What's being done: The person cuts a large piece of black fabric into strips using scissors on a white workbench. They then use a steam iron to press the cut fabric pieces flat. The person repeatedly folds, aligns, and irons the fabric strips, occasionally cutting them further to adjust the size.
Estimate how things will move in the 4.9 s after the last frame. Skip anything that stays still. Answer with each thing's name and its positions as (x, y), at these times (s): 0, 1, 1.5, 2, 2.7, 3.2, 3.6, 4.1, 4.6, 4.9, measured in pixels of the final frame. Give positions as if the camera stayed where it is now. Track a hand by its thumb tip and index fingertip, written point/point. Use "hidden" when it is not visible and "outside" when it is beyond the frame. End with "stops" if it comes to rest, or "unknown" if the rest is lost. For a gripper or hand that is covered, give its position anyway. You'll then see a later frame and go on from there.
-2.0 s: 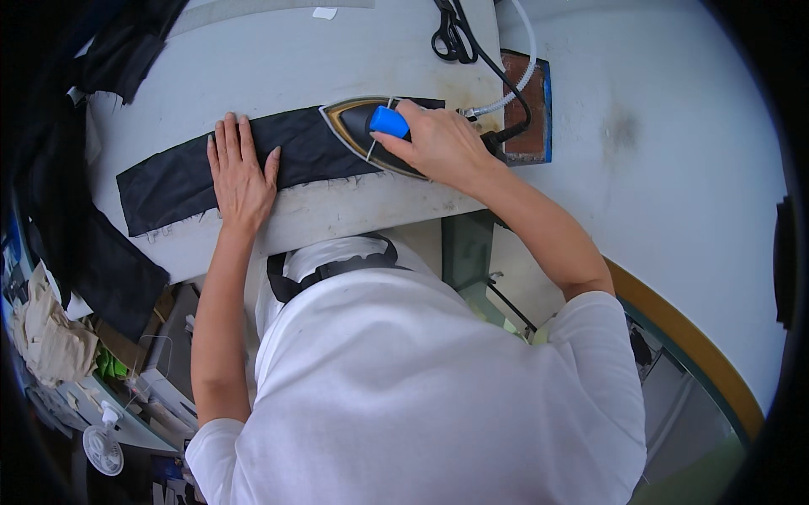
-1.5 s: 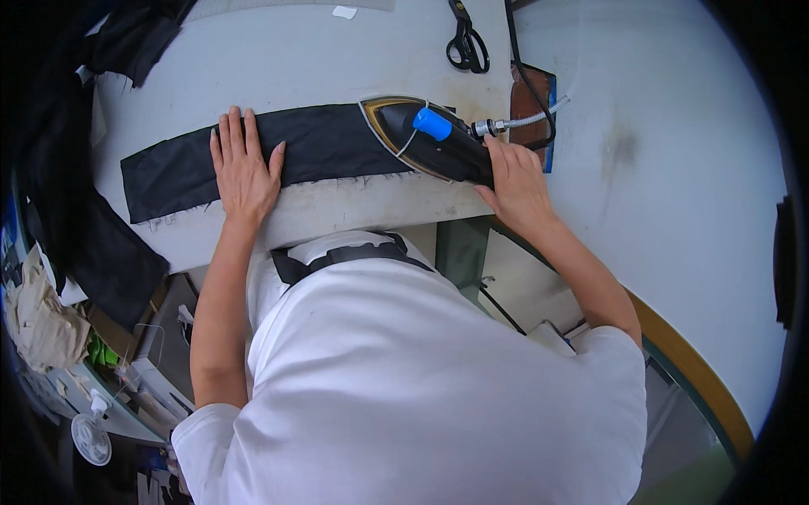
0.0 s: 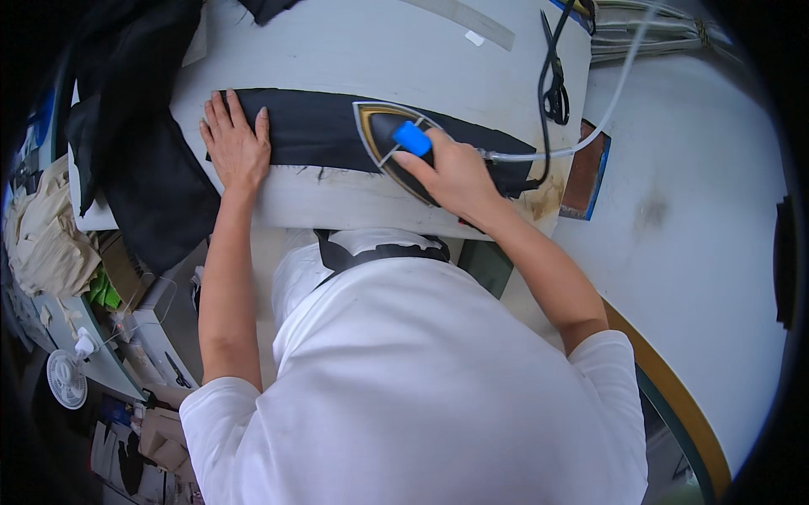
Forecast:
steam iron with blue handle: (415, 154) (247, 129) (480, 178) (588, 205) (595, 188) stops
cream crinkled garment: (51, 235) (51, 235) (51, 235) (51, 235) (51, 235) (51, 235) (47, 242) (43, 262) (34, 278) (31, 268)
left hand: (261, 109)/(230, 90) (186, 148)/(175, 131) (211, 130)/(186, 113) (203, 154)/(183, 141) (194, 238)/(167, 237) (88, 233)/(67, 233) (69, 193)/(67, 172) (84, 267)/(83, 263) (86, 282)/(84, 273) (47, 270)/(43, 262)
right hand: (399, 156)/(427, 154) (213, 144)/(241, 133) (490, 155)/(502, 169) (605, 180)/(598, 199) (611, 162)/(615, 172) (196, 212)/(180, 191) (113, 180)/(106, 156) (125, 106)/(122, 81) (56, 200)/(54, 188) (56, 277)/(60, 274)

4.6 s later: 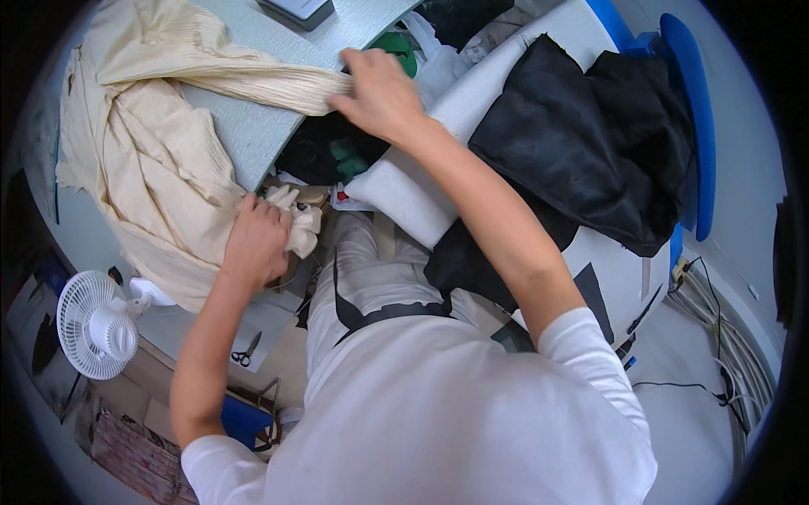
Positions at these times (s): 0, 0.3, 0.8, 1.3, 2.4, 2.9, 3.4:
cream crinkled garment: (158, 158) (155, 130) (164, 161) (190, 238) stops
large sheer black fabric: (322, 149) (322, 149) (335, 143) (331, 160) (325, 175) (349, 93) (505, 129)
left hand: (280, 246)/(280, 228) (239, 190)/(233, 166) (291, 180)/(293, 172) (354, 184)/(314, 145) unknown
right hand: (340, 97)/(349, 73) (209, 192)/(210, 185) (349, 143)/(350, 136) (412, 166)/(411, 162) (466, 190)/(465, 148) (501, 97)/(472, 73) unknown

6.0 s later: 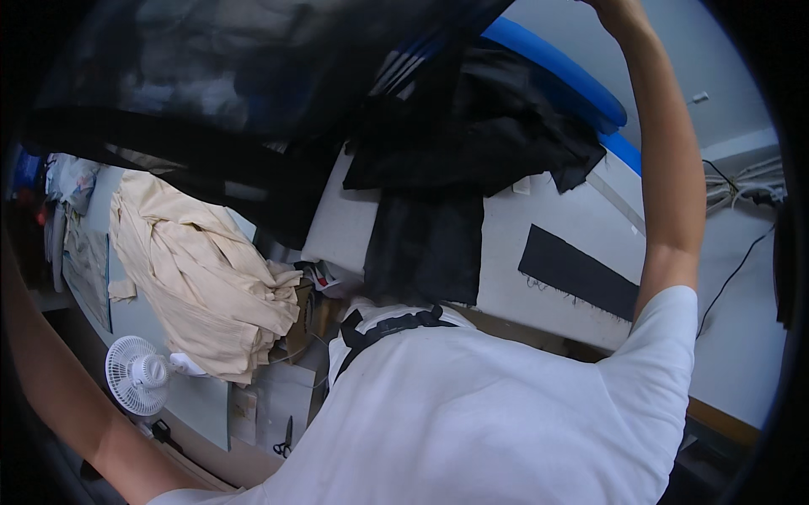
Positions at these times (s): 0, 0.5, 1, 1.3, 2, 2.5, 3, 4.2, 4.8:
large sheer black fabric: (247, 88) (230, 98) (630, 288) (524, 301) (468, 308) (422, 271) (392, 251) (435, 285) (388, 295)

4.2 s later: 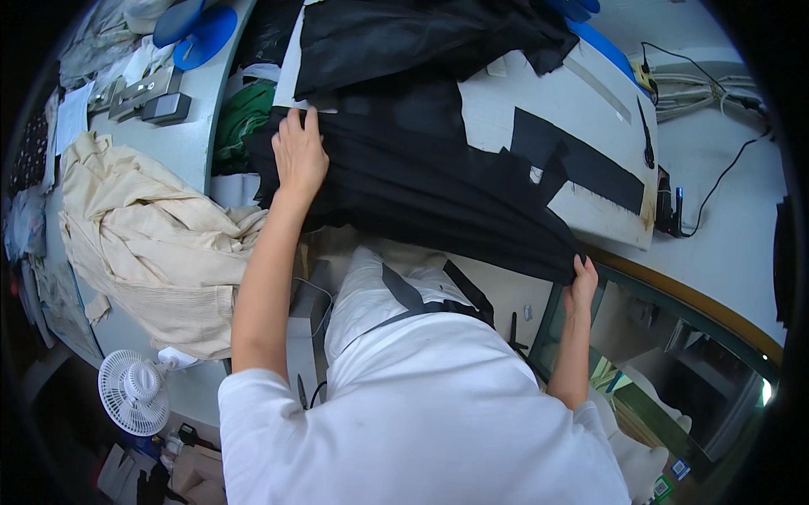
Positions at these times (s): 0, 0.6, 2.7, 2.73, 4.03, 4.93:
large sheer black fabric: (417, 189) (362, 206) (591, 235) (589, 233) (544, 167) (638, 220)
left hand: (316, 142)/(314, 117) (524, 220)/(529, 183) (488, 105)/(486, 100) (487, 93)/(485, 89) outside (530, 39)/(513, 25)
right hand: (578, 256)/(573, 247) (488, 217)/(493, 184) (686, 256)/(674, 248) (684, 254)/(673, 246) (583, 229)/(582, 217) unknown

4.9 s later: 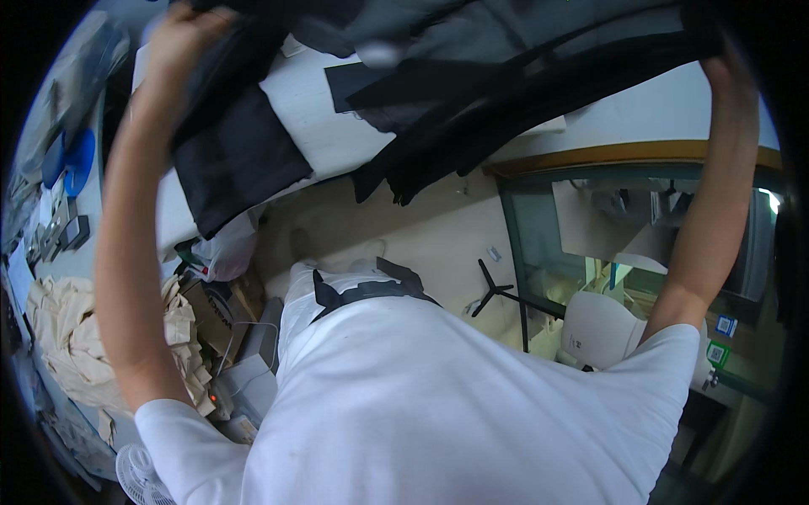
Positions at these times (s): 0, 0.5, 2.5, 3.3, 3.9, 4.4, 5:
large sheer black fabric: (480, 82) (567, 99) hidden (70, 293) stops
narrow sheer black fabric piece: hidden hidden (166, 248) (103, 207) (153, 217) (157, 222) (132, 239)
left hand: (225, 17)/(223, 15) (401, 137)/(399, 144) unknown

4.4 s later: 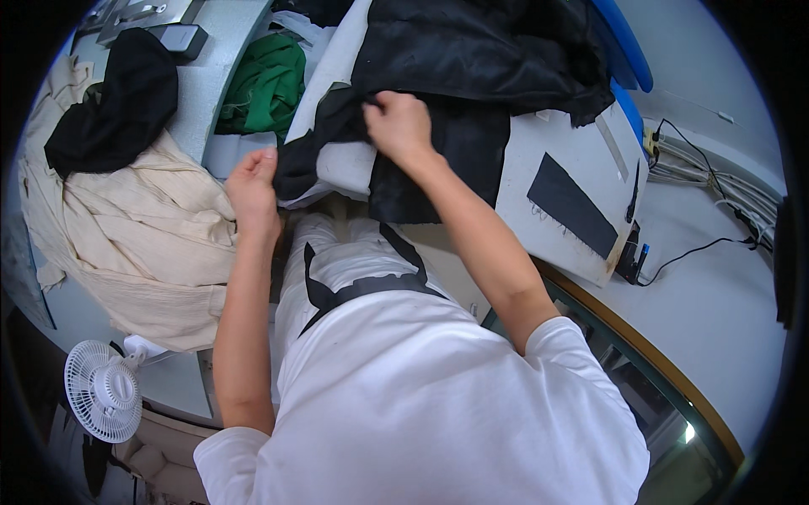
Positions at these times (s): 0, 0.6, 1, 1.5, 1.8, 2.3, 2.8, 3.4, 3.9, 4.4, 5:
narrow sheer black fabric piece: (322, 136) (307, 149) (372, 146) (346, 176) (406, 177) (515, 199) (577, 204) (568, 166) (589, 175) (600, 187) (606, 187)
left hand: (269, 148)/(276, 154) (272, 114)/(286, 116) (381, 78)/(414, 82) (350, 112)/(376, 120) (321, 102)/(373, 124) (458, 136)/(463, 136) (568, 155)/(553, 154) (565, 124)/(551, 117) (584, 133)/(572, 124) (610, 189)/(612, 183) (615, 201)/(613, 197)
right hand: (369, 111)/(380, 106) (460, 138)/(457, 149) (473, 160)/(476, 139) (396, 171)/(375, 120) (465, 199)/(455, 172) (558, 237)/(562, 212) (598, 225)/(609, 212) (600, 200)/(598, 199) (610, 185)/(611, 186) (618, 202)/(609, 200) (617, 206)/(609, 204)

